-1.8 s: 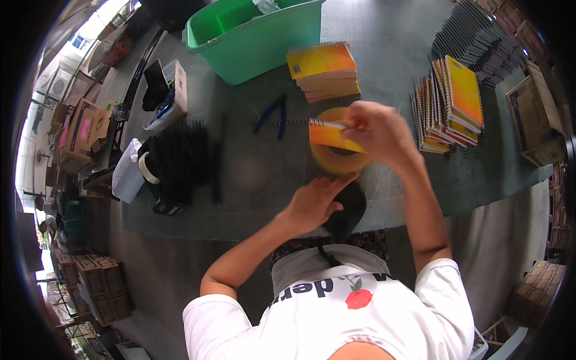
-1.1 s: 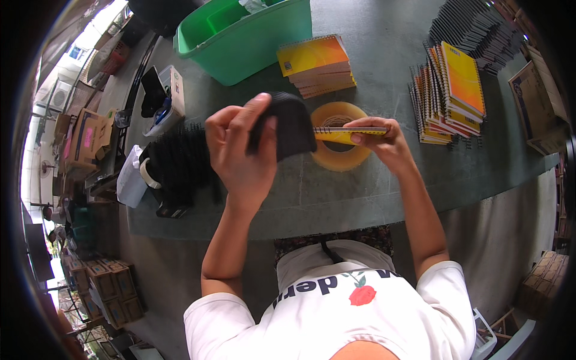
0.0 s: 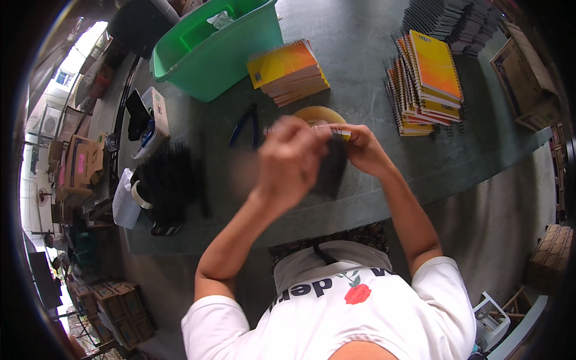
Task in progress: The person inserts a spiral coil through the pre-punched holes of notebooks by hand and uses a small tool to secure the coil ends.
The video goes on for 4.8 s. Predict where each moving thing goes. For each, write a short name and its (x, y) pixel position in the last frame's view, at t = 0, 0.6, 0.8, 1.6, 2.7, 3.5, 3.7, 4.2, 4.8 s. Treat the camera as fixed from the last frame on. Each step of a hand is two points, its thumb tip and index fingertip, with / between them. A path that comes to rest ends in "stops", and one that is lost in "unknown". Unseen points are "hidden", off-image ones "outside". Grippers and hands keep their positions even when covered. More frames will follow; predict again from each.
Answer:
black rubber pad: (329, 167) (317, 210) stops
yellow-orange notebook: (331, 133) (320, 137) (291, 136) (284, 137) (446, 63) stops
yellow-orange notebook: (282, 64) (282, 64) (282, 64) (282, 64) (279, 62) (298, 131) (296, 132) (321, 131) (316, 136)
black spiral coil: (301, 130) (317, 131) (300, 130) (293, 130) (427, 57) stops
black spiral coil: hidden hidden hidden hidden hidden hidden (192, 158) (267, 143) (263, 141)
left hand: (314, 148)/(318, 132) (318, 138)/(318, 121) (344, 138)/(349, 125) (341, 141)/(340, 133) (268, 90)/(271, 78) (217, 171)/(211, 171) (195, 153)/(193, 145) (277, 149)/(271, 132) (266, 146)/(260, 132)
right hand: (328, 144)/(317, 131) (333, 142)/(325, 135) (333, 142)/(329, 139) (333, 142)/(328, 135) (390, 96)/(389, 76) (305, 129)/(297, 121) (293, 129)/(295, 121) (288, 141)/(297, 129) (284, 141)/(275, 125)

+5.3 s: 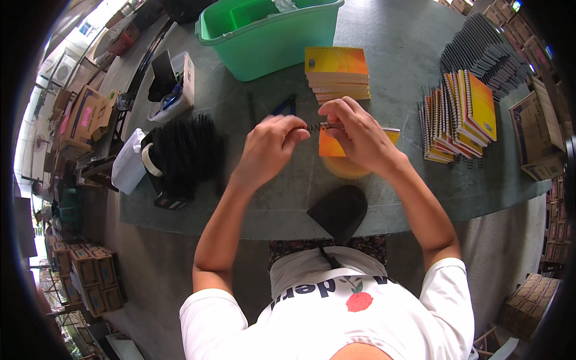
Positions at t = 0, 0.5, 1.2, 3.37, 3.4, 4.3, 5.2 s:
black rubber pad: (339, 212) (316, 142) (342, 165) (350, 207) stops
yellow-orange notebook: (358, 140) (362, 141) (365, 143) (333, 130) (334, 129) (473, 91) (474, 94)
yellow-orange notebook: (336, 61) (336, 61) (336, 61) (336, 61) (336, 61) (336, 61) (369, 124)
black spiral coil: (308, 129) (331, 123) (341, 136) (340, 125) (340, 123) (486, 101) (459, 90)
left hand: (304, 138)/(301, 131) (317, 157)/(327, 131) (326, 147)/(340, 132) (386, 149)/(390, 141) (387, 148)/(390, 140) (478, 129)/(482, 109) (337, 138)/(334, 130)
right hand: (327, 130)/(328, 120) (372, 146)/(369, 132) (362, 144)/(357, 132) (372, 148)/(366, 146) (372, 148)/(366, 146) (511, 133)/(497, 111) (387, 112)/(381, 104)

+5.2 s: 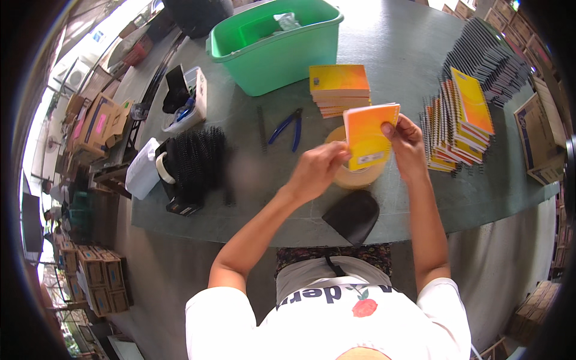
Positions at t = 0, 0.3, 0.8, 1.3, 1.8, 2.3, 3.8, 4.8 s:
yellow-orange notebook: (370, 136) (345, 143) (350, 147) (358, 148) (356, 154) stops
black spiral coil: (262, 128) (262, 127) (311, 155) (304, 150) (309, 147) (310, 142) (330, 148) (335, 146)
left hand: (339, 150)/(336, 142) (266, 146)/(253, 146) (302, 163)/(310, 143) (314, 151)/(310, 145) (309, 146)/(307, 143) (311, 148)/(307, 143) (347, 184)/(348, 172) (345, 149)/(341, 143)
right hand: (385, 123)/(380, 116) (343, 142)/(342, 131) (331, 145)/(331, 139) (324, 148)/(333, 146) (327, 147)/(326, 135) (329, 148)/(326, 133) (368, 157)/(365, 137) (364, 162)/(357, 145)

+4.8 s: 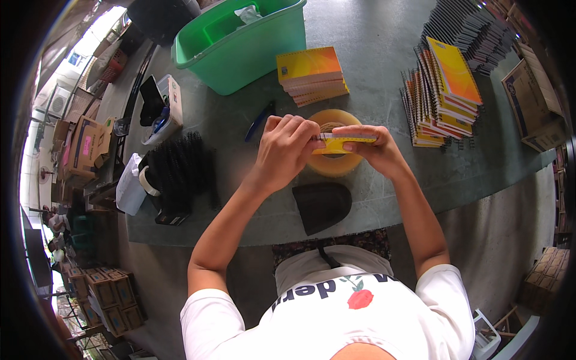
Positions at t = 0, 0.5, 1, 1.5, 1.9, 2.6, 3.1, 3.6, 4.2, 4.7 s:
black rubber pad: (322, 206) (331, 209) (330, 186) (340, 174) (350, 158) (336, 205) stops
yellow-orange notebook: (337, 143) (331, 141) (336, 144) (344, 139) (363, 139) (339, 146) (344, 146) (343, 151) (312, 141) (410, 70)
black spiral coil: (308, 137) (293, 126) (294, 144) (320, 134) (308, 137) (325, 138) (338, 142) (336, 142) (320, 136) (406, 63)
left hand: (321, 138)/(316, 132) (335, 183)/(330, 162) (306, 168)/(323, 152) (324, 151)/(338, 133) (331, 147)/(346, 129) (332, 146)/(335, 126) (346, 146)/(342, 131) (353, 149)/(356, 135) (362, 155)/(370, 147) (373, 64)/(342, 17)
right hand: (343, 148)/(334, 131) (345, 143)/(338, 130) (343, 144)/(336, 134) (349, 150)/(344, 136) (350, 146)/(343, 133) (347, 147)/(339, 135) (360, 146)/(354, 135) (361, 153)/(363, 143) (361, 156)/(361, 146) (450, 89)/(452, 75)

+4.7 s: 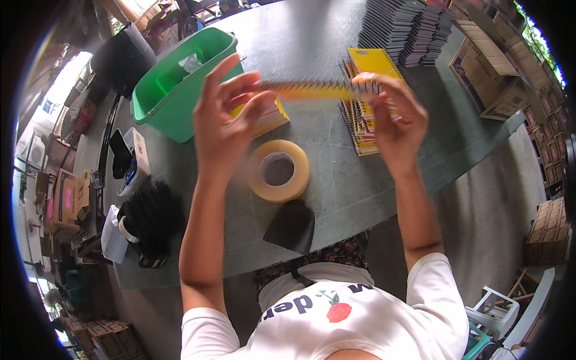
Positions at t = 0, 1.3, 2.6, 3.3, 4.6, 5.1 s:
black rubber pad: (292, 227) (292, 227) (292, 227) (292, 227) (250, 200) (237, 179)
yellow-orange notebook: (315, 92) (393, 71) stops
yellow-orange notebook: (255, 105) (295, 143) (283, 162) (286, 170) (281, 171) (290, 170)
black spiral coil: (315, 85) (371, 70) stops
black spiral coil: hidden hidden (228, 182) (231, 177) (251, 167) (260, 170)
left hand: (279, 97)/(247, 61) (253, 183)/(251, 181) (233, 179)/(230, 171) (237, 179)/(228, 166) (230, 186)/(234, 166) (247, 189)/(248, 173)
right hand: (366, 95)/(361, 82) (294, 136)/(289, 129) (254, 164)/(249, 160) (252, 168)/(250, 162) (272, 174)/(275, 165) (292, 173)/(288, 164)

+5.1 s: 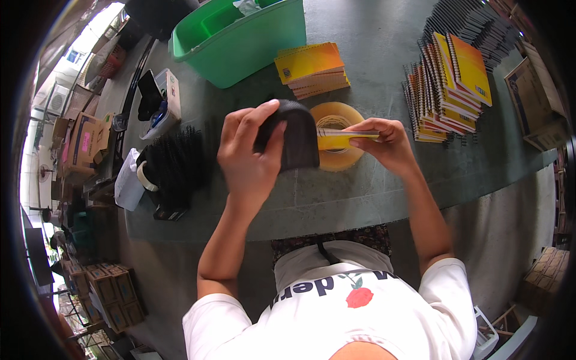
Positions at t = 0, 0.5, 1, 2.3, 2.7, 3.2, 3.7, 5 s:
black rubber pad: (293, 137) (320, 141) (335, 130) (330, 206) stops
yellow-orange notebook: (343, 139) (350, 137) (359, 138) (344, 143) (312, 137) (308, 141) (423, 35) (455, 56)
yellow-orange notebook: (309, 63) (309, 63) (309, 63) (309, 63) (309, 63) (309, 63) hidden (353, 111)
black spiral coil: (319, 131) (341, 133) hidden (339, 137) (317, 131) (315, 136) (420, 4) (439, 53)
left hand: (300, 150)/(308, 132) (313, 139)/(318, 122) (326, 131)/(334, 114) (341, 145)/(340, 130) (368, 149)/(368, 137) (357, 151)/(366, 142) (395, 25)/(385, 3) (293, 145)/(289, 142)
right hand: (351, 142)/(348, 132) (344, 144)/(338, 129) (347, 145)/(336, 131) (354, 147)/(351, 136) (359, 150)/(354, 139) (359, 150)/(353, 141) (454, 77)/(461, 67) (363, 102)/(357, 93)

